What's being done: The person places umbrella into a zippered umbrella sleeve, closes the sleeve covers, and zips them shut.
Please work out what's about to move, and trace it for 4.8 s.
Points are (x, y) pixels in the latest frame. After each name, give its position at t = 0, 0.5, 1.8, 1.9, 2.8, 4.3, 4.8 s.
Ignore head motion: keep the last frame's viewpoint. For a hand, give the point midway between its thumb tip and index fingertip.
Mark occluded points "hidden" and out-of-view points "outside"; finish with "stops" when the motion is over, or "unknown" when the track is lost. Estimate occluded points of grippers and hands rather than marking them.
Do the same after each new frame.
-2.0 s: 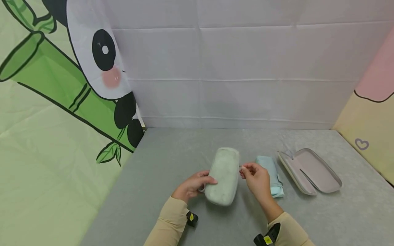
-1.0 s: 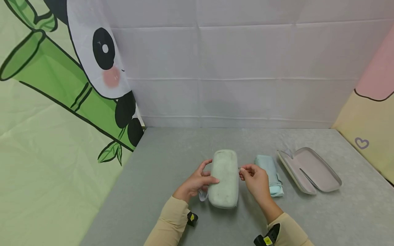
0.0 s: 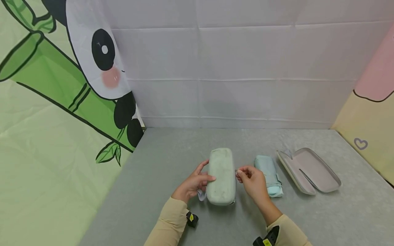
pale green zippered umbrella case: (221, 176) (224, 173) (227, 165) (227, 165) (218, 169) (212, 170) (216, 169)
left hand: (207, 168) (209, 166) (211, 161) (211, 161) (203, 165) (197, 166) (200, 166)
right hand: (232, 171) (235, 169) (238, 168) (238, 169) (230, 176) (226, 180) (230, 179)

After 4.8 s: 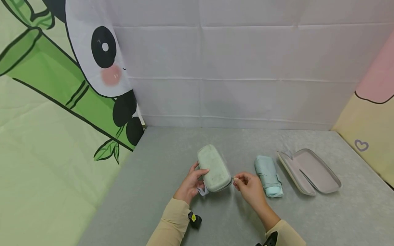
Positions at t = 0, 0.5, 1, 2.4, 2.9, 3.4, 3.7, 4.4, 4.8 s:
pale green zippered umbrella case: (214, 168) (213, 168) (212, 163) (214, 163) (214, 163) (211, 164) (210, 165) (206, 167) (206, 167)
left hand: (198, 165) (196, 165) (195, 162) (199, 163) (198, 164) (196, 166) (195, 167) (193, 170) (193, 171)
right hand: (228, 179) (227, 180) (227, 174) (229, 175) (227, 177) (225, 179) (223, 179) (219, 182) (218, 182)

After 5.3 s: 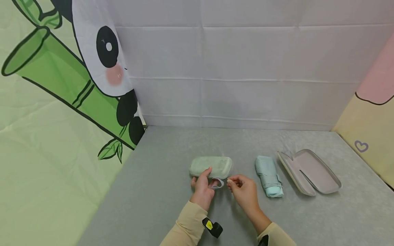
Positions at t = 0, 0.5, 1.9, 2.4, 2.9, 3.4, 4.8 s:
pale green zippered umbrella case: (211, 167) (214, 165) (214, 160) (208, 173) (207, 174) stops
left hand: (198, 171) (205, 167) (202, 161) (196, 167) (197, 168) (240, 170) (260, 171)
right hand: (222, 180) (223, 178) (221, 179) (231, 176) (236, 180) (271, 178) (336, 174)

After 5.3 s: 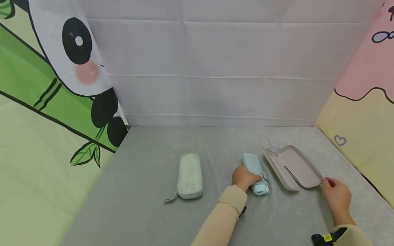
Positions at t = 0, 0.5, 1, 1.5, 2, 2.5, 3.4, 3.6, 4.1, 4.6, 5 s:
folded light blue umbrella: (256, 173) (256, 177) (257, 177) (254, 177) (253, 172) (257, 166) (270, 164) (273, 166) (276, 169) stops
left hand: (248, 175) (248, 177) (247, 176) (245, 176) (244, 170) (248, 165) (262, 163) (265, 164) (267, 167) (267, 169) (269, 171)
right hand: (320, 179) (317, 185) (316, 185) (316, 185) (315, 184) (313, 183) (311, 182) stops

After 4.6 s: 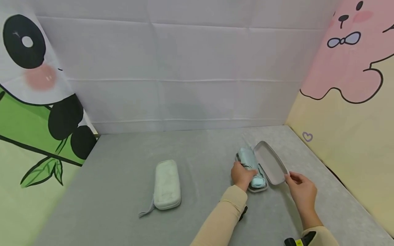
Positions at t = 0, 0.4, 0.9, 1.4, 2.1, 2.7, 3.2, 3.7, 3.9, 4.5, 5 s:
pale pink zippered umbrella case: (265, 166) (266, 166) (267, 166) (267, 165) (267, 166) (265, 165) (262, 165) (260, 165) (259, 165) (253, 166) (251, 168)
left hand: (243, 166) (245, 168) (239, 168) (237, 160) (241, 166) (236, 163) stops
right hand: (281, 173) (281, 173) (282, 172) (282, 172) (282, 172) (278, 172) (271, 170) (266, 170) (264, 171) (255, 175) (249, 180)

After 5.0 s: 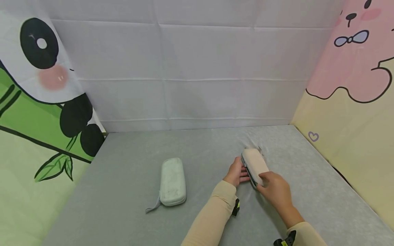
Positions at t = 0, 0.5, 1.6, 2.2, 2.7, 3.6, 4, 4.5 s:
pale pink zippered umbrella case: (255, 167) (254, 168) (256, 170) (256, 165) (253, 166) (253, 171) (252, 172) (251, 173)
left hand: (238, 161) (241, 167) (246, 169) (245, 163) (243, 165) (245, 167) (244, 169) (243, 170)
right hand: (254, 179) (250, 184) (261, 176) (260, 172) (264, 160) (265, 162) (263, 164) (262, 165)

